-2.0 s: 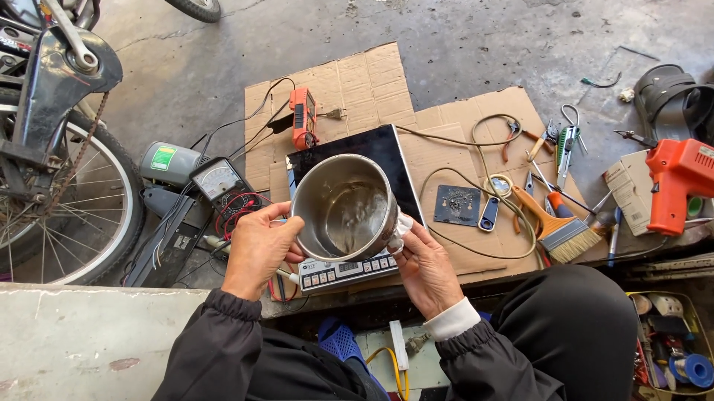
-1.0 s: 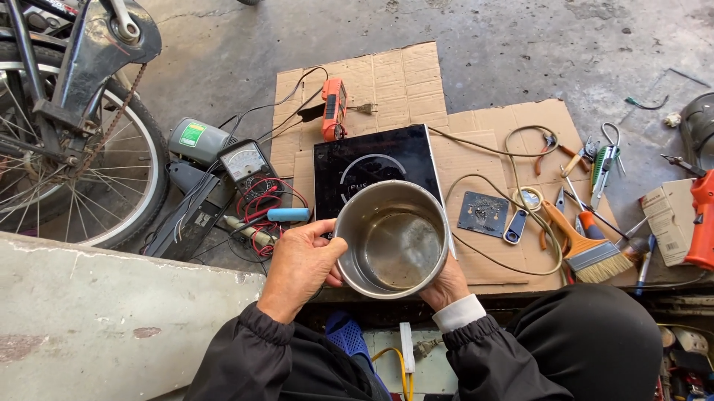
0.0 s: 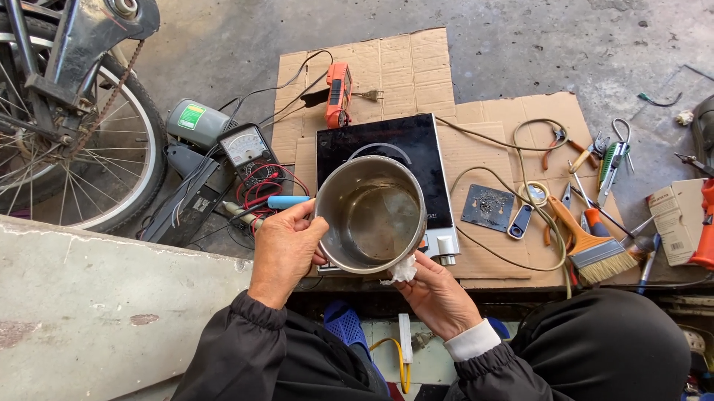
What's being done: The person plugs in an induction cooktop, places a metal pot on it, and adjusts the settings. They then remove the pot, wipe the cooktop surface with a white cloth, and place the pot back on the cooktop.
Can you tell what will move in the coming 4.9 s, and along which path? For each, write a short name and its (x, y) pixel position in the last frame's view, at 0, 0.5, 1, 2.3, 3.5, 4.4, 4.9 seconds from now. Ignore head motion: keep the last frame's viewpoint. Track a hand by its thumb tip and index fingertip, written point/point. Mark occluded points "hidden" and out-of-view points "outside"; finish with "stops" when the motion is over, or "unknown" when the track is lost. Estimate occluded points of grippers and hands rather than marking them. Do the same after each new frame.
metal pot: (370, 215) (355, 218) (363, 237) (289, 253) (288, 243) (296, 234) (295, 235)
crumpled white cloth: (403, 268) (426, 240) (421, 254) (408, 198) (329, 152) (386, 133) (341, 164)
left hand: (322, 222)/(332, 203) (306, 232)/(319, 209) (315, 243)/(328, 226) (244, 261)/(240, 238) (241, 264)/(235, 246) (250, 254)/(244, 236) (251, 250)/(242, 231)
right hand: (404, 263)/(395, 249) (435, 251)/(429, 231) (419, 250)/(414, 235) (409, 205)/(408, 197) (336, 169)/(324, 161) (396, 143)/(384, 136) (358, 180)/(340, 167)

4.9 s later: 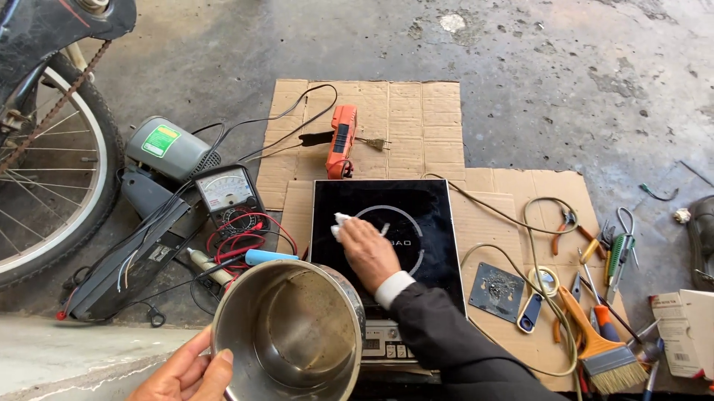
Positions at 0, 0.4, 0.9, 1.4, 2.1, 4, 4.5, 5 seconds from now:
metal pot: (288, 332) (283, 339) (283, 333) (289, 336) (267, 332) hidden hidden (253, 321)
crumpled white cloth: (340, 224) (395, 223) (417, 239) (421, 281) (444, 257) (375, 186) (335, 181) (435, 196)
left hand: (230, 356)/(219, 323) (226, 356)/(212, 325) (224, 348)/(215, 315) (231, 348)/(217, 316) (208, 350)/(196, 320) unknown
right hand: (357, 244)/(338, 227) (399, 243)/(387, 226) (436, 263)/(413, 242) (448, 304)/(419, 283) (464, 276)/(440, 256) (388, 205)/(374, 187) (339, 198)/(330, 192) (450, 217)/(430, 200)

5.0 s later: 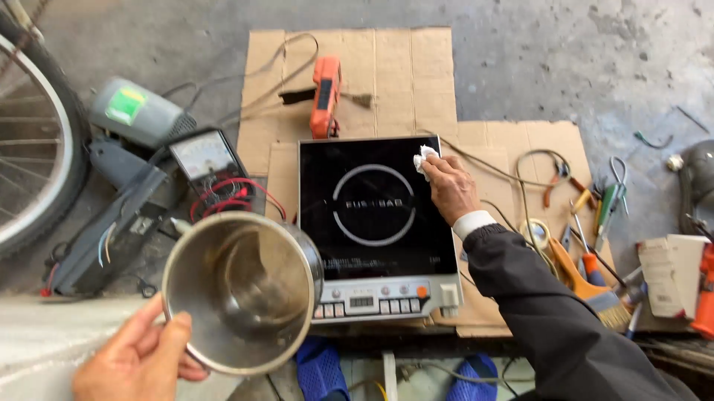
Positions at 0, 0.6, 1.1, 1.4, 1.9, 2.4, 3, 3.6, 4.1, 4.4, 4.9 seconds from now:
metal pot: (241, 292) (231, 303) (250, 292) (263, 285) (283, 274) (325, 287) (360, 313) (361, 307) (342, 298) (341, 295) (346, 298)
crumpled white cloth: (425, 158) (325, 277) (295, 152) (381, 145) (442, 243) (457, 299) (414, 326) (370, 354) (415, 311) (413, 269) (483, 290)
left hand: (185, 318)/(174, 294) (169, 332)/(152, 303) unknown
right hand: (440, 180)/(419, 163) (340, 302)/(323, 289) (301, 167)/(296, 164) (392, 164)/(377, 153) (451, 253)/(443, 239) (477, 298)/(456, 283) (402, 289)/(385, 270) (369, 333)/(342, 313) (426, 299)/(398, 279) (427, 278)/(404, 242) (347, 305)/(338, 290)

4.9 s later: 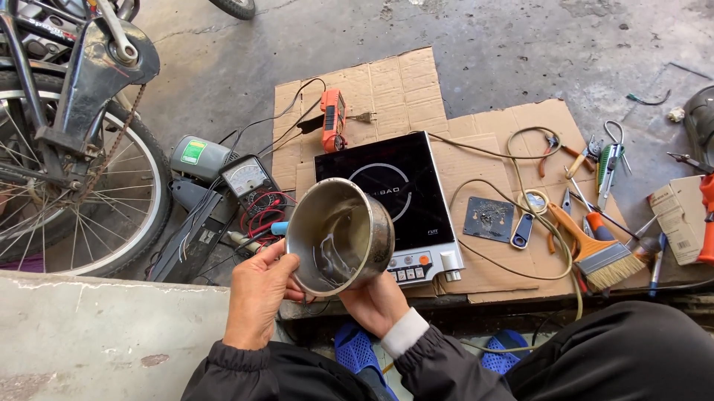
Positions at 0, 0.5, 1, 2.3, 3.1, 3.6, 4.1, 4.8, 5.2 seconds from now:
metal pot: (338, 236) (345, 199) (369, 185) stops
crumpled white cloth: (450, 226) (515, 237) (452, 318) (457, 202) stops
white power strip: (418, 359) (418, 359) (418, 359) (418, 359) (412, 351) (408, 348) (412, 336) stops
cooktop plug with beige cord: (433, 349) (433, 349) (433, 349) (433, 349) (441, 351) (436, 353) (431, 346) (425, 336) (425, 338)
left hand: (296, 261)/(303, 239) (311, 213)/(310, 199) (337, 195)/(342, 184) (263, 193)/(256, 174) (417, 353)/(400, 347) (418, 364)/(404, 358) (427, 367)/(418, 354) (423, 364)/(412, 347) (424, 364)/(408, 345)
right hand: (349, 255)/(341, 244) (520, 228)/(500, 216) (453, 307)/(442, 295) (474, 227)/(479, 215) (457, 348)/(456, 341) (444, 353)/(447, 353) (443, 352)/(445, 345) (438, 342)/(440, 333) (439, 343)/(440, 334)

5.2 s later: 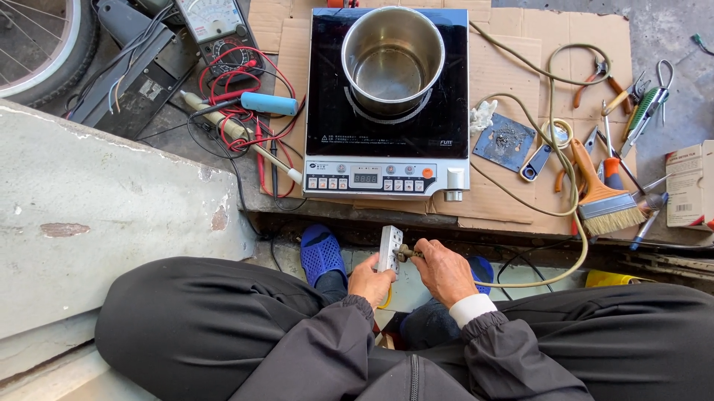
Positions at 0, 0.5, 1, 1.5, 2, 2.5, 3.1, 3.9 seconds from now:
white power strip: (390, 251) (393, 253) (390, 258) (406, 270) (409, 267) (392, 267) stops
cooktop plug with beige cord: (405, 253) (404, 256) (400, 261) (401, 265) (403, 269) stops
left hand: (395, 275)/(380, 256) (395, 278)/(384, 255) (392, 279)/(388, 261) (384, 279)/(389, 285) (383, 261)/(377, 238) (258, 64)/(261, 39) (265, 106)/(266, 87) (271, 123)/(279, 99)
right hand: (415, 259)/(418, 251) (411, 261)/(413, 255) (405, 263)/(413, 263) (404, 284)/(402, 291) (402, 283)/(399, 289) (457, 213)/(454, 220) (458, 189)/(472, 174) (382, 227)/(388, 223)

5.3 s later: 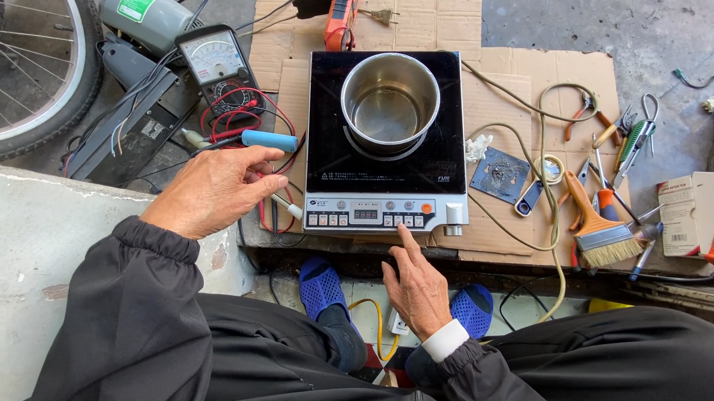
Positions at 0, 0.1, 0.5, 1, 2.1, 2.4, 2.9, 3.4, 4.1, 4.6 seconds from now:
left hand: (280, 180)/(283, 157) (280, 180)/(283, 157) (280, 181)/(283, 158) (286, 184)/(282, 158) (288, 190)/(287, 163) stops
right hand: (386, 265)/(393, 258) (391, 264)/(398, 258) (395, 261)/(402, 253) (396, 260)/(401, 259) (453, 227)/(459, 226) (452, 227)/(460, 227) (451, 227)/(461, 227) (458, 225)/(463, 227) stops

